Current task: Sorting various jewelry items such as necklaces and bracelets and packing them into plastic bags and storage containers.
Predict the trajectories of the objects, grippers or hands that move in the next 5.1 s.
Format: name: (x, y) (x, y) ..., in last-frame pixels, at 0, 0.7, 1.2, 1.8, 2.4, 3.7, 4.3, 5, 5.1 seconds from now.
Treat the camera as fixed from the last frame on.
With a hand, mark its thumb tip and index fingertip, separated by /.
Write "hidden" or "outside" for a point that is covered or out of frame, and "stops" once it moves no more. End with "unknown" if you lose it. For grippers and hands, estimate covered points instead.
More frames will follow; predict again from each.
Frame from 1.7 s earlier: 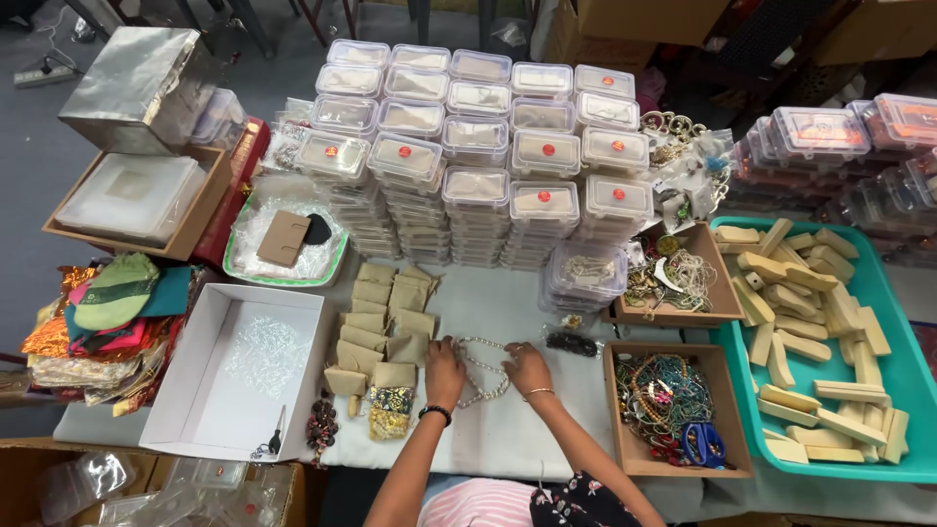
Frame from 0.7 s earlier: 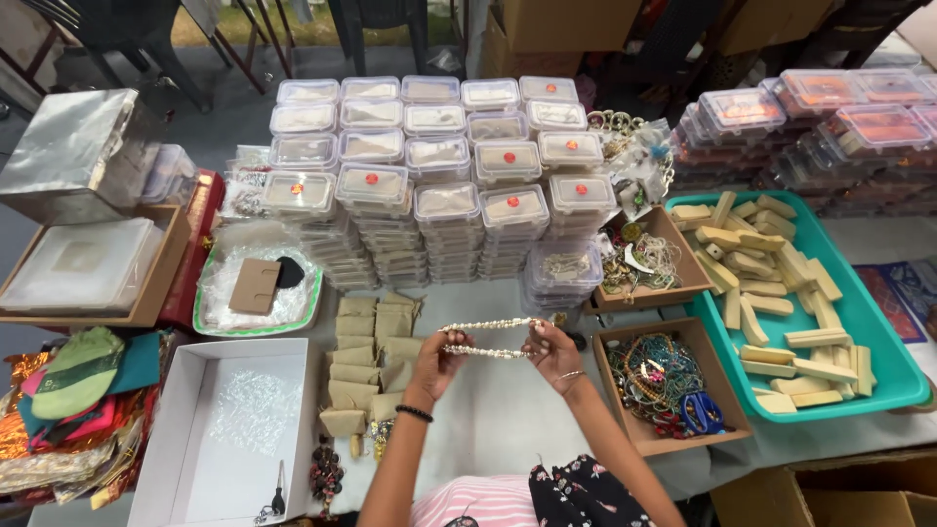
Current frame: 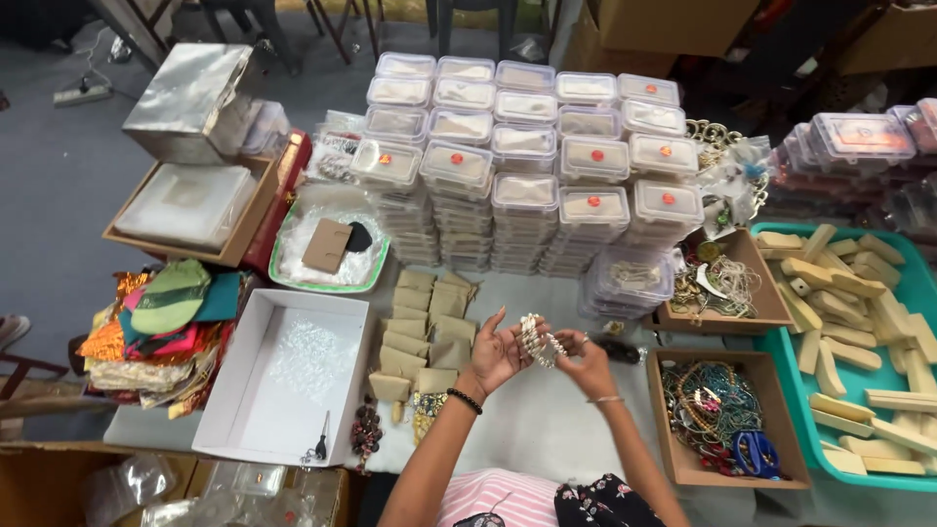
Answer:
white pearl necklace: (537, 341) (518, 368) (483, 364) (483, 373) (478, 351) (601, 365) (592, 352) (604, 374) (608, 375)
small clear plastic bag: hidden hidden hidden (310, 245) (378, 251) (556, 346) (567, 324) (566, 343) (568, 348)
left hand: (504, 306)/(543, 322) (527, 382)/(527, 374) (334, 274)/(335, 276) (314, 237)/(309, 243) (366, 272)/(363, 267) (588, 365)/(580, 373) (592, 361)/(584, 362) (572, 336)/(575, 333) (564, 332)/(569, 336)
right hand: (552, 356)/(552, 336) (523, 370)/(506, 357) (481, 363)/(482, 347) (478, 374)/(484, 354) (482, 353)/(483, 332) (604, 370)/(594, 357) (596, 361)/(594, 356) (612, 374)/(596, 350) (621, 377)/(597, 344)

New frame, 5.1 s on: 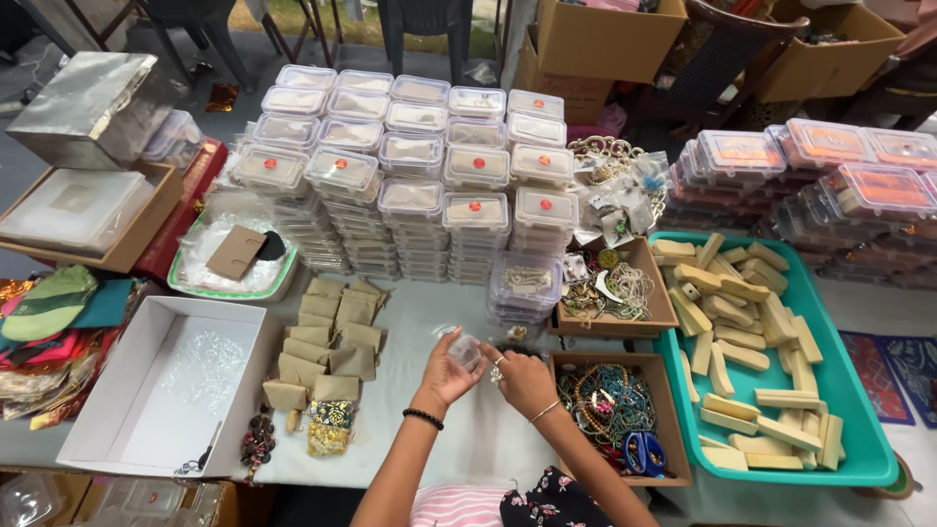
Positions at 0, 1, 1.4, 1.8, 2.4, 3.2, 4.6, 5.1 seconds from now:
white pearl necklace: (496, 373) (471, 354) (487, 390) (473, 392) (455, 375) (455, 366) (507, 386) (516, 362)
small clear plastic bag: (461, 347) (470, 353) (487, 387) (473, 387) (455, 378) (455, 370) (507, 386) (516, 361)
left hand: (455, 330)/(465, 335) (459, 331)/(479, 337) (499, 363)/(497, 388) (464, 386)/(465, 378) (436, 431)/(452, 407) (433, 388)/(433, 383) (491, 377)/(491, 367) (495, 357)/(486, 345)
right hand: (505, 374)/(483, 342) (490, 347)/(483, 335) (500, 381)/(482, 362) (485, 389)/(489, 379) (480, 409)/(475, 403) (472, 390)/(469, 385) (539, 393)/(530, 392) (595, 393)/(607, 368)

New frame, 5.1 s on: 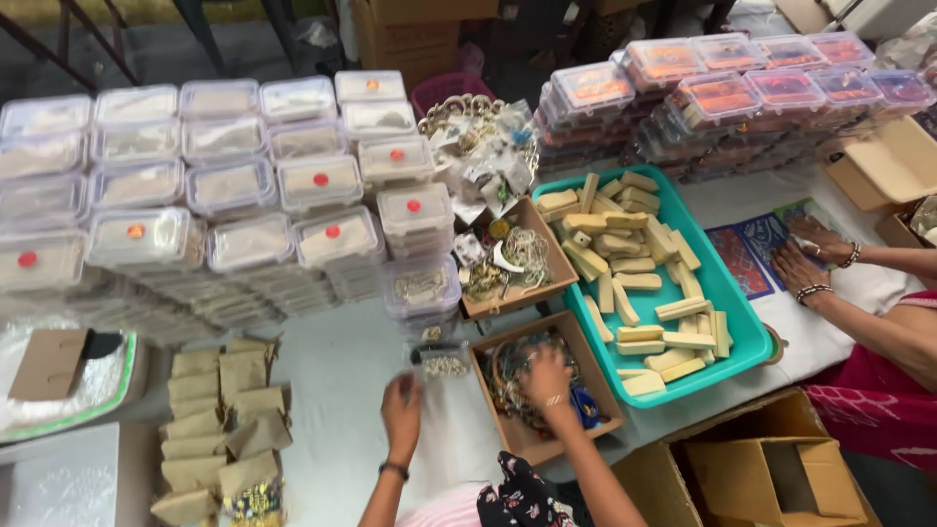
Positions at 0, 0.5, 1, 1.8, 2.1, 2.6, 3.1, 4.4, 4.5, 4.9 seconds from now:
orange-brown bead necklace: (505, 381) (505, 381) (505, 381) hidden hidden (579, 394) (582, 373) (561, 361) (538, 359) (498, 343)
left hand: (416, 380)/(404, 369) (372, 471)/(372, 462) (410, 450)/(412, 443) (507, 411)/(513, 398) (517, 396)/(513, 397) (592, 378)/(582, 378) (638, 340)/(641, 341) (576, 289)/(606, 262) (529, 275)/(560, 244) (478, 306)/(503, 293)
right hand: (524, 376)/(529, 347) (548, 366)/(544, 354) (581, 369)/(577, 362) (578, 362)/(575, 344) (549, 376)/(538, 362) (588, 367)/(584, 350) (600, 370)/(588, 342) (521, 366)/(518, 358) (542, 374)/(534, 363) (502, 375)/(518, 319)

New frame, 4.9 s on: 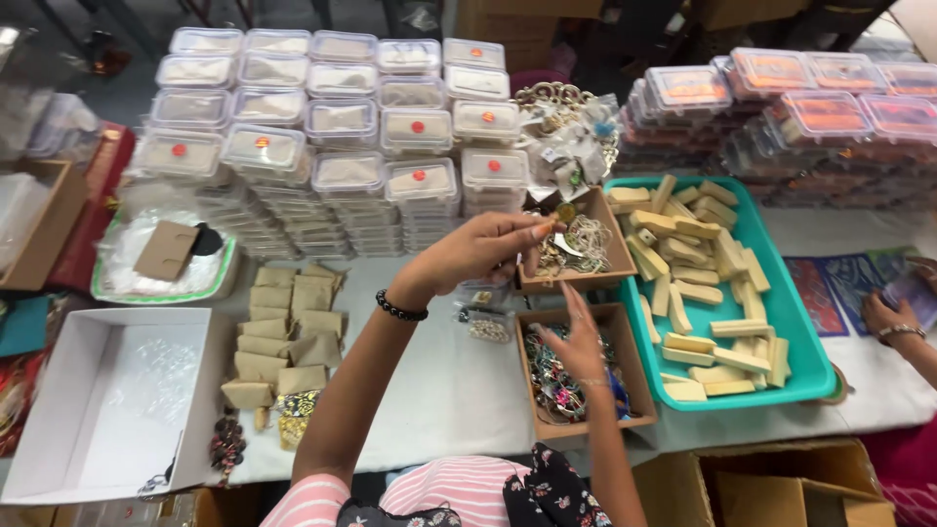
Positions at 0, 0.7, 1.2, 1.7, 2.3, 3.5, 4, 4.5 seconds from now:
orange-brown bead necklace: (553, 256) (376, 316) (315, 311) (288, 302) (344, 324) (443, 368) (453, 360) (438, 362)
left hand: (539, 229)/(562, 229) (324, 263)/(347, 258) (272, 275)/(300, 270) (246, 280)/(296, 275) (334, 325)/(348, 320) unknown
right hand: (539, 330)/(564, 281) (397, 319)/(395, 316) (360, 330)/(359, 321) (326, 337)/(320, 322) (354, 312)/(356, 294) (454, 358)/(451, 355) (461, 353)/(461, 349) (448, 353)/(446, 352)

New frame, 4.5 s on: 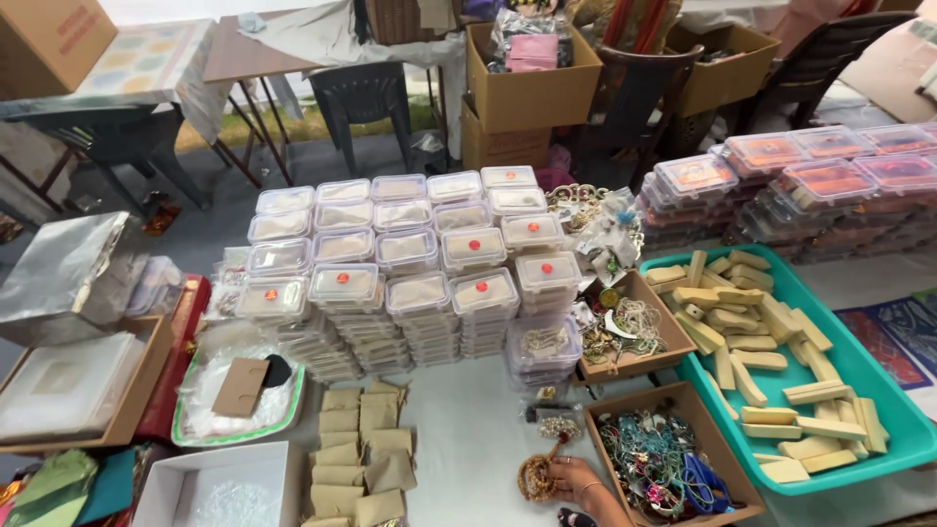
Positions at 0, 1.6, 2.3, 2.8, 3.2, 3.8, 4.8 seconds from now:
orange-brown bead necklace: (537, 477) hidden (570, 490) (547, 461) (551, 477) (557, 482) (529, 491)
larger clear plastic bag: hidden hidden (271, 395) (462, 428) (470, 424) (464, 435) (473, 428)
left hand: (407, 485)/(413, 468) (240, 395)/(232, 402) (252, 403)/(252, 381) (464, 438)/(453, 412) (509, 440)/(484, 418) (509, 474)/(499, 448) (493, 463)/(486, 464)

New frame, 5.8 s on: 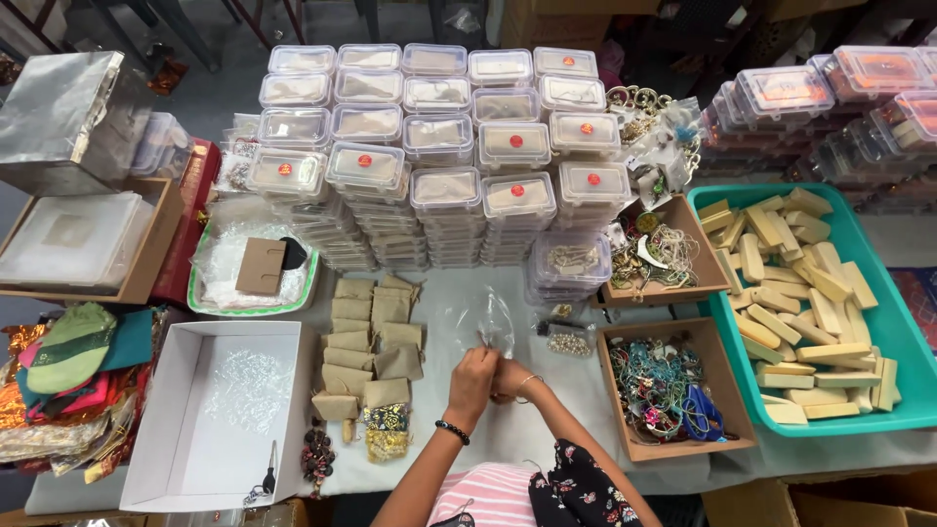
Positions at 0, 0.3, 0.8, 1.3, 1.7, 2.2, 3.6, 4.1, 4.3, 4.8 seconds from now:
orange-brown bead necklace: (501, 391) (509, 378) (550, 374) (545, 388) (523, 364) (502, 362) (498, 331) (504, 345) (508, 345) (519, 344)
larger clear plastic bag: (485, 325) (472, 314) (478, 300) (507, 316) (489, 319) (482, 304) (454, 304) (489, 319) (496, 327) (515, 344)
left hand: (490, 363)/(495, 352) (481, 347)/(485, 325) (479, 321)/(482, 303) (502, 347)/(515, 320) (495, 341)/(500, 323) (493, 320)/(491, 331) (483, 327)/(483, 318) (493, 338)/(495, 320) (504, 339)/(505, 325) (489, 377)/(501, 328)
right hand: (488, 390)/(488, 373) (504, 391)/(502, 362) (549, 378)/(540, 360) (547, 383)/(543, 366) (519, 362)/(516, 346) (501, 356)/(496, 344) (488, 331)/(483, 323) (493, 341)/(489, 336) (495, 336)/(489, 337) (512, 346)/(503, 336)

